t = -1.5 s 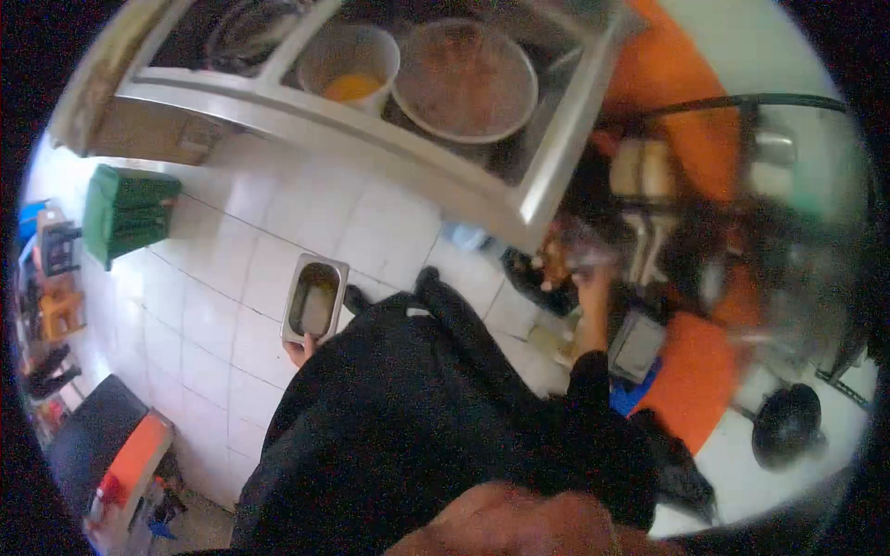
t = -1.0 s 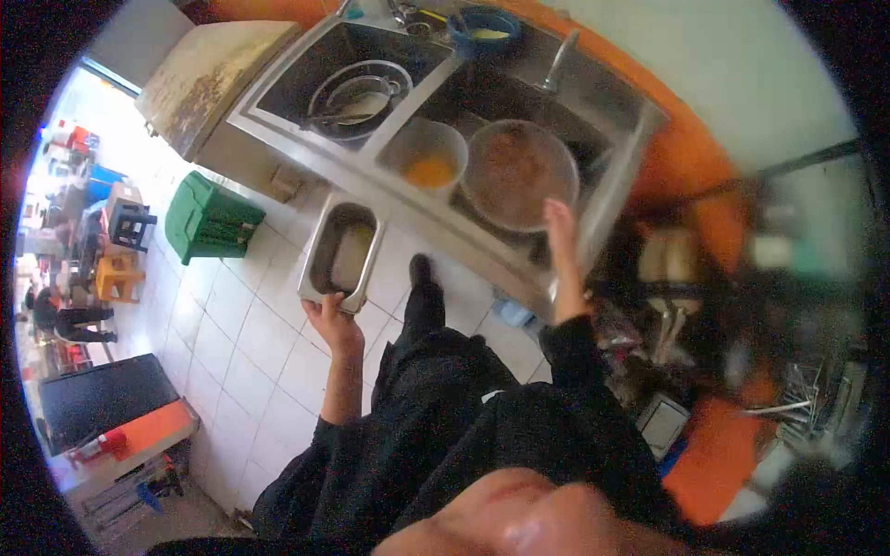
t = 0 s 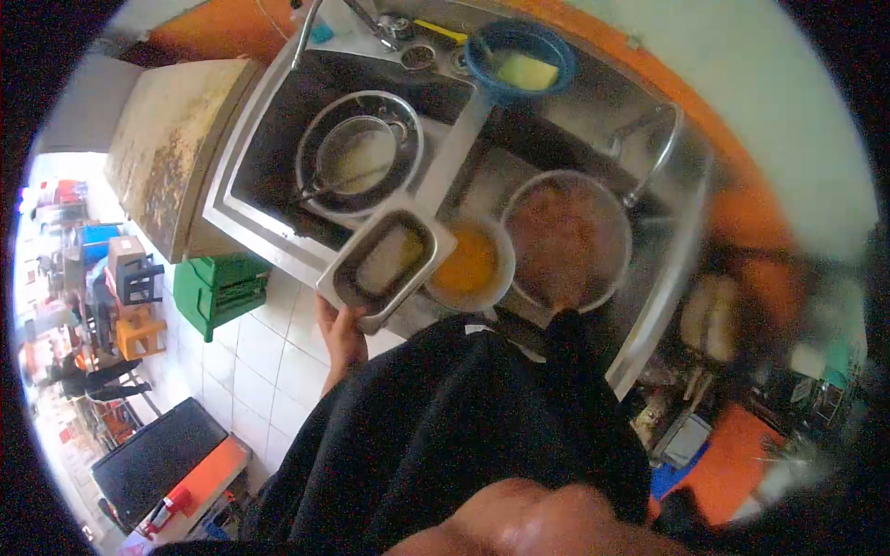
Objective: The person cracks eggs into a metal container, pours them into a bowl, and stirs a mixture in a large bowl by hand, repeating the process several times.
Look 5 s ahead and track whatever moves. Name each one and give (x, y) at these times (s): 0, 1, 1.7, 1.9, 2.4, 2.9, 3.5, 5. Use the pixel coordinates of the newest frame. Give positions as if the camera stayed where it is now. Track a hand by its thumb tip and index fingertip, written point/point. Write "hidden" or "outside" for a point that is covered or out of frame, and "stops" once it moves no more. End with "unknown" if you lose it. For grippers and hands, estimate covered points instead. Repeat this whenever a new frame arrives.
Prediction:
rectangular metal container: (385, 261) (568, 367) (578, 372) (582, 377) (477, 327) (446, 288) (471, 310) (577, 359)
brown egg: hidden (643, 374) (621, 395) (652, 385) hidden hidden hidden hidden
left hand: (352, 304)/(329, 274) (519, 371)/(530, 328) (543, 374)/(559, 337) (541, 381)/(556, 341) (458, 352)/(459, 322) (443, 332)/(450, 314) (448, 354)/(417, 320) (550, 366)/(559, 330)
right hand: (555, 273)/(558, 275) (624, 376)/(645, 361) (591, 409)/(621, 375) (644, 398)/(643, 366) (664, 393)/(670, 389) (587, 281)/(592, 268) (574, 263)/(580, 255) (596, 385)/(620, 363)

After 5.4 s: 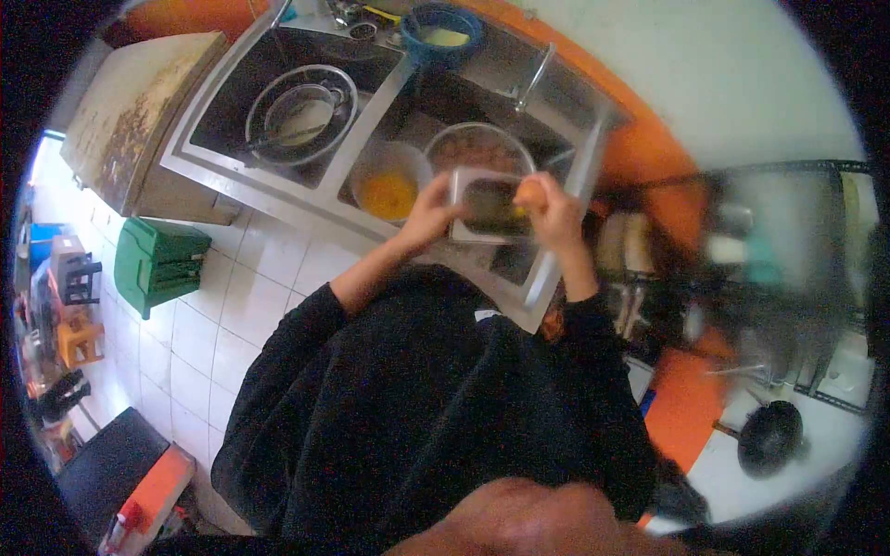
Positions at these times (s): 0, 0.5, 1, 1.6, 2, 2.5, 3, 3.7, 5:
rectangular metal container: (492, 207) (497, 206) (389, 162) (374, 167) (369, 187) (460, 186) (494, 210) (496, 215) (423, 178)
brown egg: (530, 192) (560, 192) hidden hidden hidden hidden hidden hidden hidden
brown egg: hidden hidden hidden hidden hidden (563, 187) (549, 212) (542, 193) hidden
left hand: (466, 212)/(468, 183) (467, 214)/(466, 187) (387, 201)/(393, 185) (365, 199)/(359, 176) (362, 214)/(333, 193) (427, 192)/(422, 165) (470, 212)/(475, 186) (468, 218)/(473, 186) (392, 186)/(396, 157)
right hand: (512, 199)/(529, 181) (555, 196)/(561, 180) (586, 282)/(604, 278) (499, 187)/(502, 174) (501, 190)/(504, 188) (549, 185)/(550, 180) (533, 213)/(552, 197) (524, 201)/(543, 181) (598, 322)/(610, 323)

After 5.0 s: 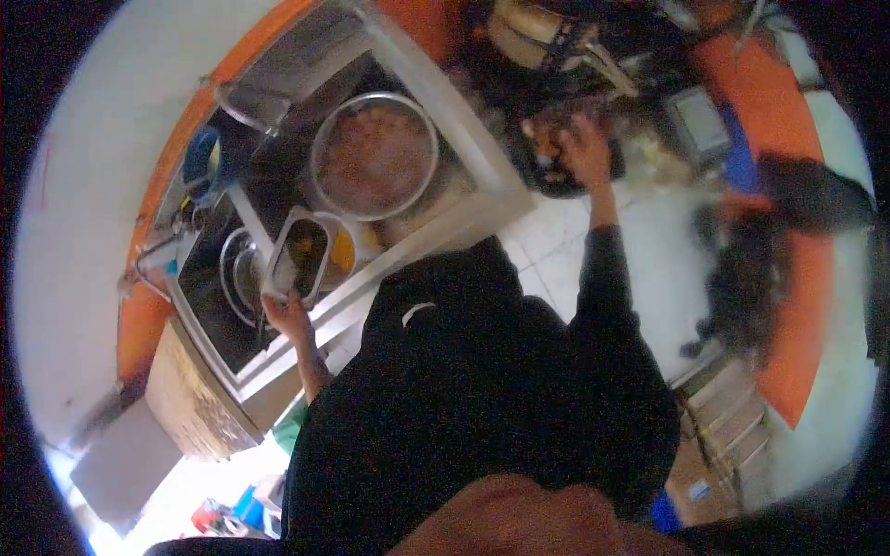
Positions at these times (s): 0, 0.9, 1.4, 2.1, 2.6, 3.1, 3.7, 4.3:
rectangular metal container: (299, 257) (284, 276) (292, 266) (332, 216) (332, 219) (338, 225) (338, 224) (336, 259)
brown egg: hidden hidden hidden (367, 115) (320, 193) (293, 216) (323, 188) (255, 254)
left hand: (291, 290)/(271, 277) (290, 303)/(267, 309) (289, 298)/(267, 300) (317, 252)/(299, 241) (325, 246)/(303, 228) (332, 252)/(310, 233) (330, 255)/(306, 232) (314, 297)/(289, 261)
right hand: (562, 133)/(576, 116) (400, 158)/(396, 147) (386, 169)/(387, 156) (353, 141)/(355, 121) (322, 213)/(310, 184) (294, 239)/(295, 206) (310, 181)/(321, 188) (227, 216)/(246, 248)

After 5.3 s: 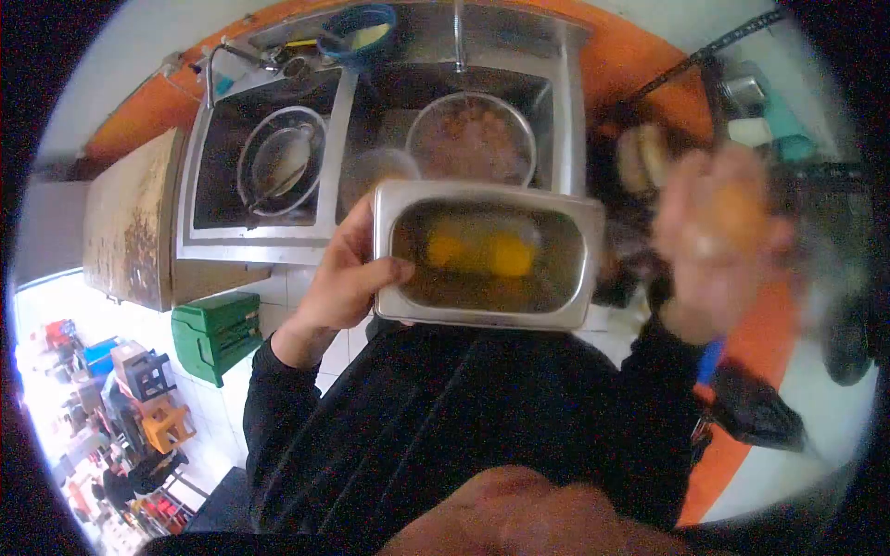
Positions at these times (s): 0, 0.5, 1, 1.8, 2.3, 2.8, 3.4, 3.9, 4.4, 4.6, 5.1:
rectangular metal container: (485, 254) (354, 167) (350, 178) (349, 198) (412, 179) (455, 176) (469, 185) (472, 189) stops
brown egg: hidden hidden hidden hidden (517, 152) (521, 151) (488, 161) (502, 163) (504, 169) stops
left hand: (407, 269)/(405, 184) (353, 210)/(354, 189) (339, 208)/(324, 185) (336, 227)/(312, 219) (383, 207)/(367, 189) (425, 192)/(416, 169) (445, 200)/(433, 170) (452, 204)/(438, 173) (456, 207)/(444, 177) stops
right hand: (785, 249)/(720, 153) (638, 247)/(655, 245) (526, 150)/(532, 138) (485, 176)/(491, 164) (516, 139)/(509, 144) (506, 156)/(515, 139) (469, 163)/(472, 149) (486, 173)/(489, 163) (494, 176)/(494, 169) (493, 180)/(492, 176) (489, 178)/(479, 162)

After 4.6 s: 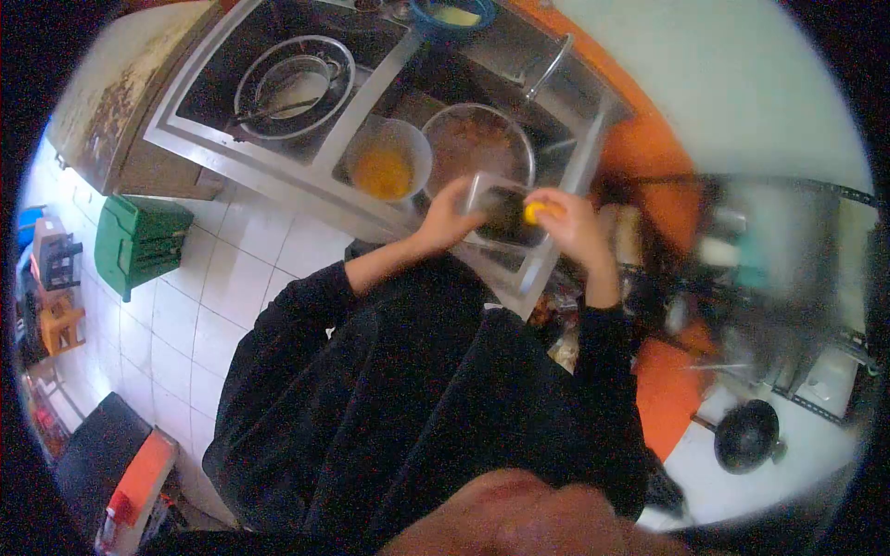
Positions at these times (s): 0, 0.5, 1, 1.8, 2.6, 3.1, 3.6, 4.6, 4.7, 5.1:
rectangular metal container: (502, 211) (504, 211) (507, 212) (513, 225) (504, 226) (513, 224) (520, 228) (519, 226) (515, 226) (505, 225)
brown egg: (547, 210) (556, 210) (589, 235) hidden hidden hidden hidden hidden hidden hidden
left hand: (481, 216)/(480, 185) (478, 217)/(482, 185) (475, 215)/(476, 183) (484, 229)/(489, 198) (474, 230)/(479, 204) (479, 225)/(482, 194) (485, 230)/(491, 196) (483, 227)/(490, 199) (483, 231)/(490, 202) (473, 229)/(478, 201)
right hand: (538, 211)/(535, 207) (543, 210)/(542, 194) (581, 248)/(592, 225) (511, 232)/(509, 230) (513, 237)/(508, 230) (574, 241)/(574, 236) (569, 256)/(571, 252) (547, 242)/(546, 236) (516, 230)/(519, 228) (508, 240)/(507, 239)

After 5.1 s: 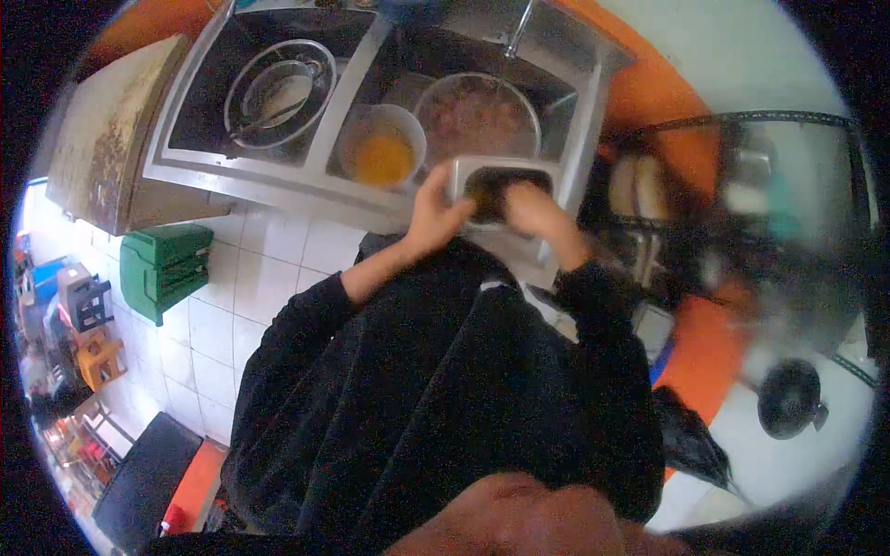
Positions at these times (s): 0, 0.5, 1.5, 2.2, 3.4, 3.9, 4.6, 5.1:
rectangular metal container: (501, 193) (500, 190) (436, 149) (355, 109) (470, 139) (485, 166) (493, 177) (385, 131)
brown egg: hidden hidden hidden hidden (550, 141) (516, 154) (548, 151) hidden
left hand: (467, 203)/(468, 173) (468, 200)/(466, 178) (398, 171)/(384, 136) (346, 144)/(340, 131) (428, 152)/(421, 126) (462, 172)/(460, 140) (462, 185)/(456, 148) (370, 170)/(371, 153)
right hand: (511, 208)/(511, 207) (519, 204)/(508, 195) (615, 271)/(616, 270) (469, 169)/(466, 159) (547, 138)/(560, 123) (500, 168)/(514, 137) (546, 158)/(545, 139) (609, 247)/(621, 241)

